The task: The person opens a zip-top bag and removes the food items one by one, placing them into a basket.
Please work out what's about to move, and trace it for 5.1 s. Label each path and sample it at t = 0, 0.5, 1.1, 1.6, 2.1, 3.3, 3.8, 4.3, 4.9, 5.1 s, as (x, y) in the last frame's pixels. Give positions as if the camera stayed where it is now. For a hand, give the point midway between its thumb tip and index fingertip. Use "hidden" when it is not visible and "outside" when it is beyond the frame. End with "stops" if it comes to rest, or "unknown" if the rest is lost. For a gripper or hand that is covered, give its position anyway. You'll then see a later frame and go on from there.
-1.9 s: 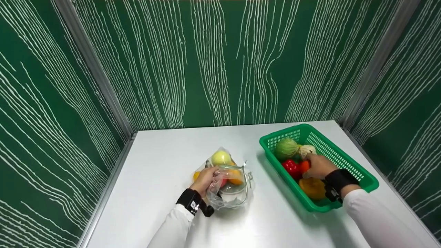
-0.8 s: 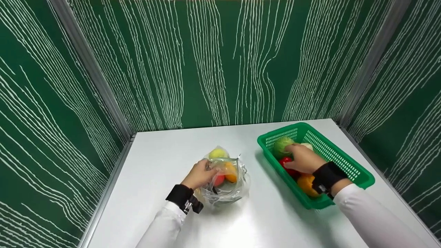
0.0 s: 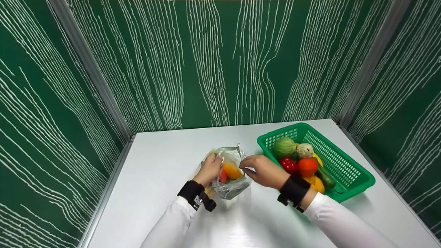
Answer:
long purple eggplant: hidden hidden hidden hidden (225, 188) (229, 181) (244, 172) (270, 154) (291, 158) (289, 167)
left hand: (230, 158) (227, 154) (223, 162) (223, 163) (223, 161) (224, 161) (224, 162) (225, 164) stops
right hand: (250, 169) (239, 182) (237, 192) (236, 198) (234, 191) (237, 184) (257, 174) (280, 156) (297, 158) (298, 162)

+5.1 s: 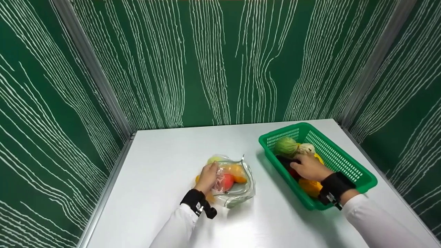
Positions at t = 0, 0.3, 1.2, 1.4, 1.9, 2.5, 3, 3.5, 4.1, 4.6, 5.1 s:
long purple eggplant: (291, 167) (294, 170) (298, 176) (297, 175) stops
red apple: (225, 182) (225, 182) (225, 182) (225, 182) (225, 182) (220, 182) (219, 182) (219, 183) (224, 189) (231, 184) (251, 164)
right hand: (299, 163) (303, 170) (304, 171) (290, 164) (246, 173) (233, 181) (229, 179) (230, 181) (230, 185) (236, 184) (256, 163)

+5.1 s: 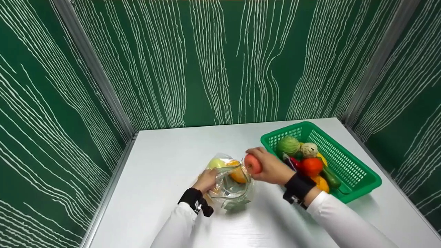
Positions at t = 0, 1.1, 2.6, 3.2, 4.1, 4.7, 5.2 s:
clear zip-top bag: (230, 185) (230, 183) (230, 183) (235, 174) (236, 179) (236, 185) (236, 189)
red apple: (253, 164) (330, 152) hidden (345, 181) stops
yellow-orange mango: (236, 172) (236, 172) (236, 172) (236, 172) (240, 179) stops
left hand: (225, 171) (225, 171) (226, 168) (234, 148) (239, 150) (239, 162) (236, 165)
right hand: (258, 162) (336, 151) (338, 152) (274, 153) (251, 171) (255, 178) (254, 185)

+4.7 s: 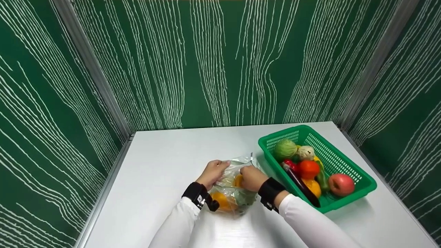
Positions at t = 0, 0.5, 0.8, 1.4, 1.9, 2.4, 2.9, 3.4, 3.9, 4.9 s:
yellow-orange mango: (239, 181) (240, 185) (241, 186) (241, 182) (241, 183) (246, 181) (262, 152) (277, 146) (275, 148) (281, 153)
right hand: (252, 181) (251, 187) (252, 191) (248, 184) (249, 186) (251, 178) (267, 150) (284, 145) (282, 145) (264, 153)

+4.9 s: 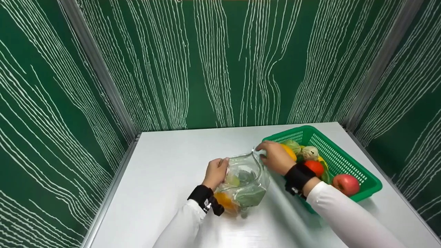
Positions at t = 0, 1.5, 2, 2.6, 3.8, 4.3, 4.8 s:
clear zip-top bag: (243, 183) (231, 189) (232, 188) (232, 188) (238, 186) stops
pale yellow onion: (232, 181) (229, 181) (230, 180) (233, 179) (280, 136) (305, 138) (302, 147)
left hand: (236, 162) (224, 171) (225, 169) (226, 167) stops
right hand: (267, 153) (236, 181) (237, 181) (240, 178) (287, 134) (312, 135) (308, 146)

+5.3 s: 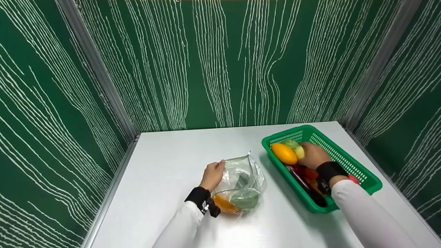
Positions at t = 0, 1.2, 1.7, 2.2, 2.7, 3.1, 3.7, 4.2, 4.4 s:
yellow-orange mango: (225, 203) (225, 203) (225, 203) (230, 198) (232, 196) (236, 193) (241, 179) (271, 150) (286, 144)
left hand: (233, 164) (238, 163) (235, 172) (235, 176) (234, 176) (237, 175) (233, 167) (228, 164) (227, 163)
right hand: (307, 150) (253, 169) (247, 189) (244, 199) (244, 196) (245, 194) (251, 174) (280, 145) (296, 138)

